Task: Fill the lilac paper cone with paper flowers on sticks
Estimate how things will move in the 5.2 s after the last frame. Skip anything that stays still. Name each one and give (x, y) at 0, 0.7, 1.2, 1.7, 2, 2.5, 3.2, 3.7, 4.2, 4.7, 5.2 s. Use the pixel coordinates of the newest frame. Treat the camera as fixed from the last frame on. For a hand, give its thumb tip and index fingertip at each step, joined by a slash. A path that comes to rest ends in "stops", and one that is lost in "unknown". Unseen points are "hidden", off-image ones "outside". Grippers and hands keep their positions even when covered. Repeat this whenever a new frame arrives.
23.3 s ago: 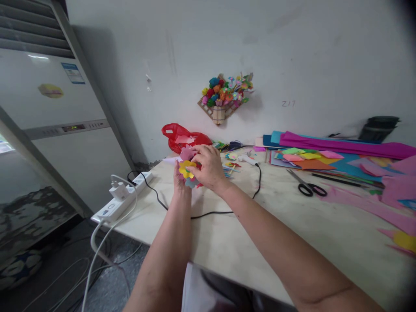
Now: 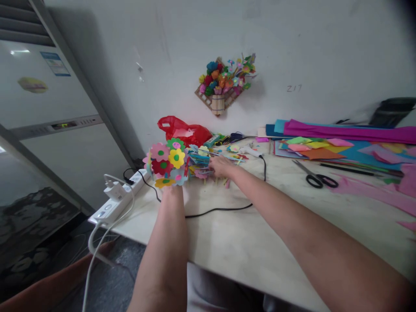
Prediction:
yellow paper flower with green centre: hidden hidden (178, 174) (186, 171) (190, 162) (195, 162) (195, 164) (197, 163) (195, 164) (190, 168) hidden
light blue paper flower: hidden hidden (167, 162) (176, 159) (178, 150) (187, 150) (191, 148) (192, 146) (189, 148) (184, 153) hidden
pink paper flower with yellow centre: hidden (223, 119) (271, 108) (253, 113) (256, 115) (256, 118) (236, 125) (228, 131) (220, 133) (215, 138) (216, 141)
right hand: (213, 173)/(210, 171) (218, 133)/(216, 135) (253, 113)/(250, 119) (234, 121)/(233, 129) (237, 119)/(235, 128) (236, 120)/(234, 129) (216, 132)/(215, 144) (210, 137)/(209, 144) (199, 144)/(203, 150) (198, 145)/(199, 151) (201, 145)/(198, 149)

